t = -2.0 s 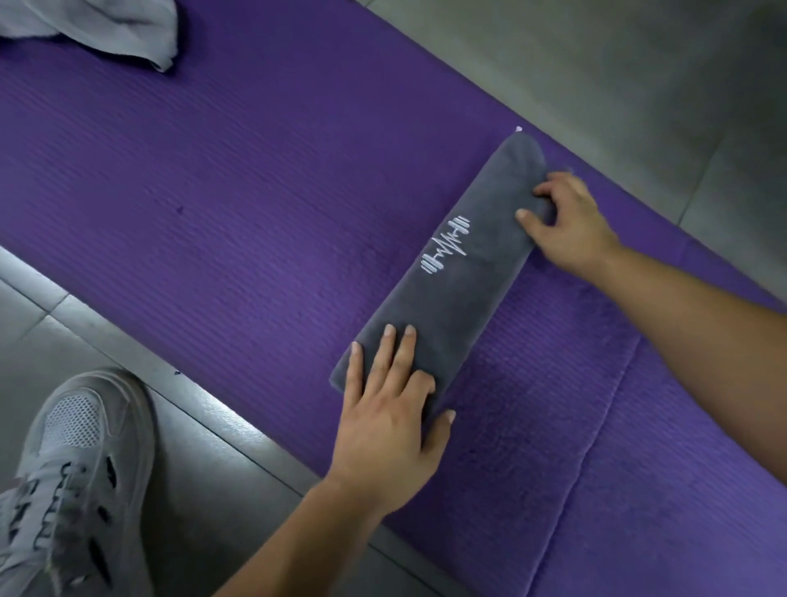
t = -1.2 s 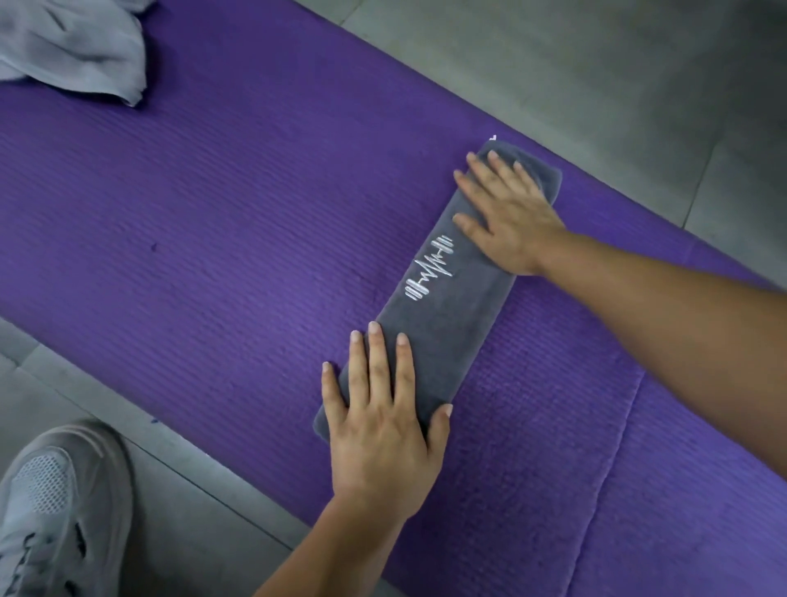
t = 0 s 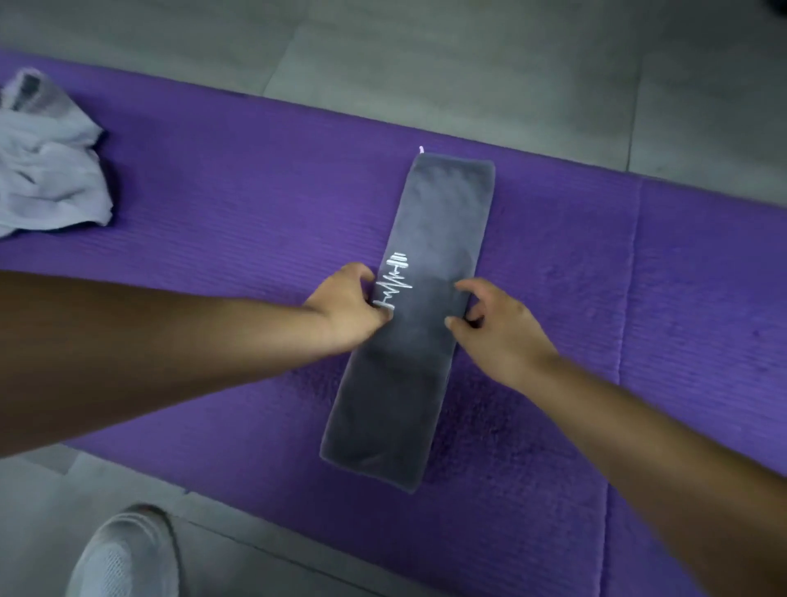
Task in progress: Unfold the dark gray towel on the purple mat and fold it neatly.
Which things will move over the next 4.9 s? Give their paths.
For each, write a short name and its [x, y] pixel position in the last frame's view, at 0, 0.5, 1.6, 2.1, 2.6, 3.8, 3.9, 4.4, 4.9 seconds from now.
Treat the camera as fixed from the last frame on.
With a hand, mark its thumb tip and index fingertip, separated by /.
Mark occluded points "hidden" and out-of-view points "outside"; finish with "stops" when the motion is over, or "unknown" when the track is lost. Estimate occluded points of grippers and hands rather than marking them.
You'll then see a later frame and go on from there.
dark gray towel with white logo: [416, 310] [417, 306] [427, 322] [426, 348] [426, 310] [414, 307] [412, 306] [425, 308] [429, 311]
left hand: [393, 309]/[378, 289] [404, 295]/[402, 290] [404, 331]/[418, 249] [422, 242]/[431, 240] [410, 299]/[389, 301] [387, 286]/[372, 253] [405, 292]/[411, 234] [417, 262]/[400, 212] [447, 239]/[439, 224]
right hand: [445, 317]/[453, 283] [444, 300]/[461, 274] [455, 323]/[469, 275] [479, 250]/[475, 247] [446, 294]/[481, 274] [424, 305]/[448, 244] [419, 295]/[434, 240] [492, 261]/[507, 245] [483, 260]/[490, 245]

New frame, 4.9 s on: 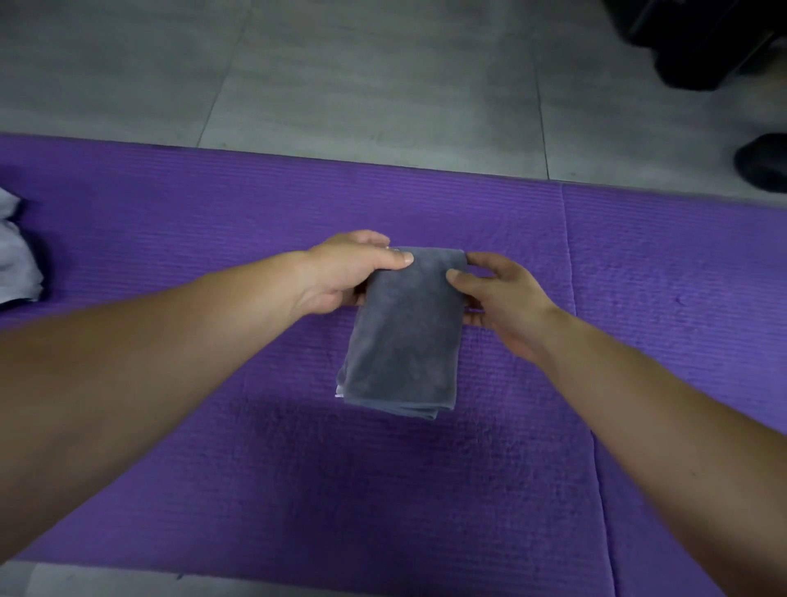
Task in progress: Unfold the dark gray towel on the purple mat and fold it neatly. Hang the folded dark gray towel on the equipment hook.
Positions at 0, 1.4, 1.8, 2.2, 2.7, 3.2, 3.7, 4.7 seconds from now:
dark gray towel with white logo: [406, 330] [392, 270] [383, 285] [388, 276] [344, 204] hidden hidden hidden
left hand: [412, 260]/[399, 247] [366, 250]/[358, 185] [359, 232]/[360, 157] [352, 245]/[354, 164] [307, 183]/[315, 144] unknown
right hand: [447, 274]/[450, 259] [428, 243]/[449, 170] [408, 242]/[422, 193] [432, 238]/[457, 154] [395, 206]/[402, 151] unknown

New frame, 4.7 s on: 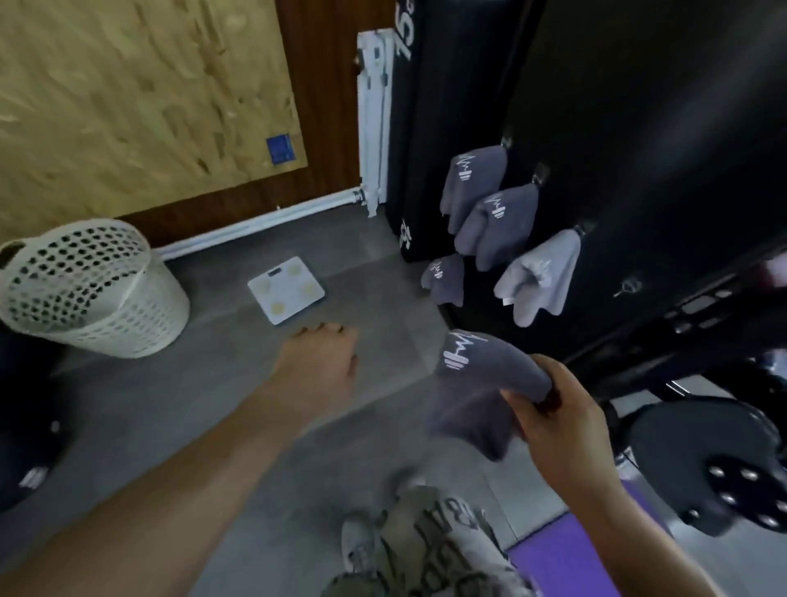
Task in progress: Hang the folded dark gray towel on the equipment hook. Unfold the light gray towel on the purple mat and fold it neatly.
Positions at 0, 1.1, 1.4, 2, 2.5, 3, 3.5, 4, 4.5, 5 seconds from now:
dark gray towel with white logo: [486, 388] [540, 346] [560, 348] [589, 333] [590, 337] [588, 336] [589, 334] [587, 335] stops
left hand: [354, 352]/[345, 349] [566, 290]/[604, 287] [586, 297]/[598, 301] [610, 285]/[605, 273] [607, 285]/[613, 283] [600, 300]/[617, 282] [604, 307]/[613, 287] [608, 314]/[597, 290] [583, 382]/[589, 383] [535, 541]/[554, 534]
right hand: [512, 387]/[512, 370] [579, 307]/[573, 285] [599, 305]/[605, 289] [625, 301]/[636, 301] [627, 307]/[625, 296] [609, 310]/[625, 295] [604, 316]/[619, 303] [601, 338]/[610, 326] [530, 455]/[545, 453] [440, 575]/outside

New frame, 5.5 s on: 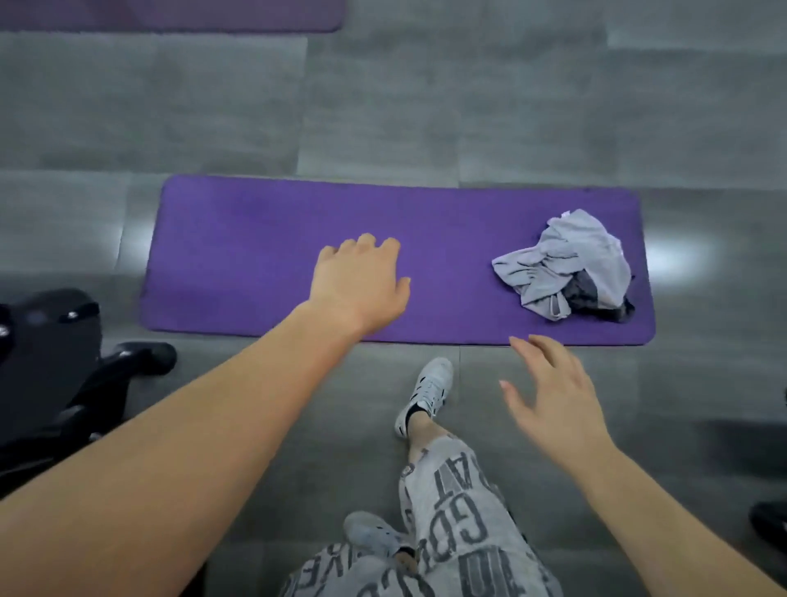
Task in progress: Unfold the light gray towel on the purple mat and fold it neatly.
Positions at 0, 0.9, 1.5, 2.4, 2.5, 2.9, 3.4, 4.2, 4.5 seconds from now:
light gray towel: [566, 262] [566, 262] [566, 262] [561, 274] [560, 275] [583, 247] [588, 186] [360, 203] [338, 231]
left hand: [405, 274]/[384, 258] outside [656, 40]/[657, 44] [593, 237]/[605, 256] [596, 244]/[601, 254] [629, 216]/[629, 212] [657, 159]/[660, 150] [380, 177]/[383, 171] [352, 217]/[352, 215]
right hand: [503, 384]/[512, 341] [596, 85]/[617, 82] [612, 101]/[631, 115] [560, 242]/[549, 261] [555, 245]/[547, 255] [584, 223]/[578, 219] [598, 160]/[590, 151] [343, 178]/[337, 177] [324, 209]/[322, 206]

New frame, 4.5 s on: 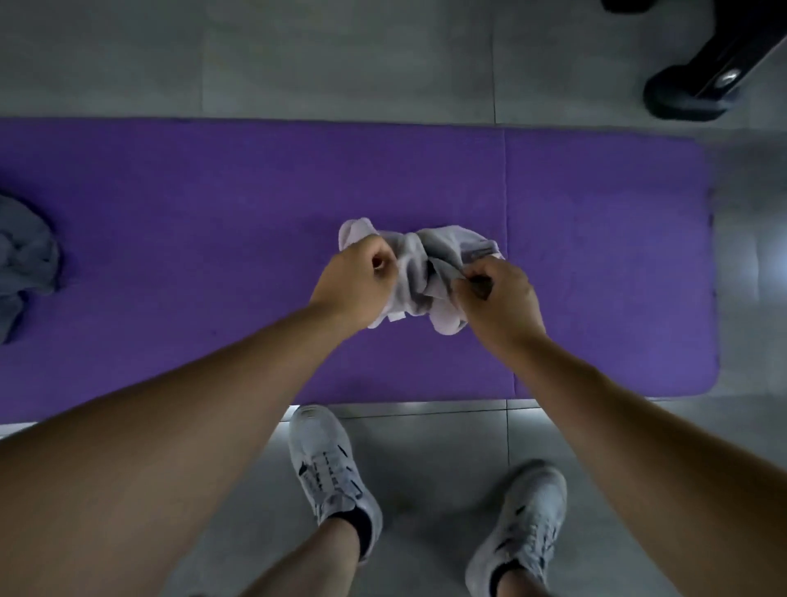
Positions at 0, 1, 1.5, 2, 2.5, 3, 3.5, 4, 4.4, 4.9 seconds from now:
light gray towel: [422, 273] [454, 287] [465, 296] [468, 287] [472, 274] [458, 304] [401, 310] [393, 309] [393, 306] [337, 303]
left hand: [390, 259]/[391, 267] [469, 231]/[462, 221] [479, 196]/[483, 215] [464, 189]/[465, 190] [423, 189]/[408, 182] [491, 274]/[464, 253] [364, 333]/[372, 316] [333, 348]/[339, 335] [347, 381]/[342, 366] [218, 363]/[217, 357]
right hand: [454, 276]/[458, 287] [482, 225]/[491, 226] [490, 229]/[493, 234] [504, 253]/[512, 252] [523, 232]/[528, 248] [481, 238]/[453, 252] [445, 250]/[442, 229] [400, 228]/[407, 222] [387, 214]/[396, 215] [324, 192]/[331, 204]

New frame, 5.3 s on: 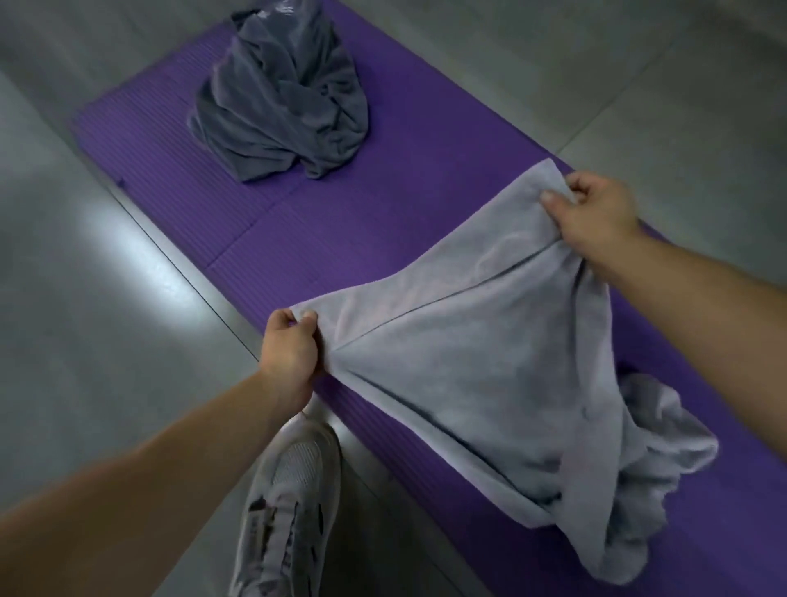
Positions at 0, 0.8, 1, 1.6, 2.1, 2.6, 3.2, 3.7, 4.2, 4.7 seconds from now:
light gray towel: [504, 363] [458, 338] [450, 333] [483, 315] [532, 334] [608, 378] [664, 449] [708, 485] [741, 506] [714, 499]
left hand: [307, 312]/[312, 314] [471, 297]/[490, 279] [512, 334]/[528, 322] [573, 286]/[561, 286] [596, 259]/[585, 257] [760, 408]/[759, 398] [777, 431]/[753, 418] outside outside outside
right hand: [544, 192]/[547, 200] [517, 289]/[529, 304] [508, 379]/[529, 391] [649, 342]/[648, 353] [750, 405]/[726, 410] outside outside outside outside outside

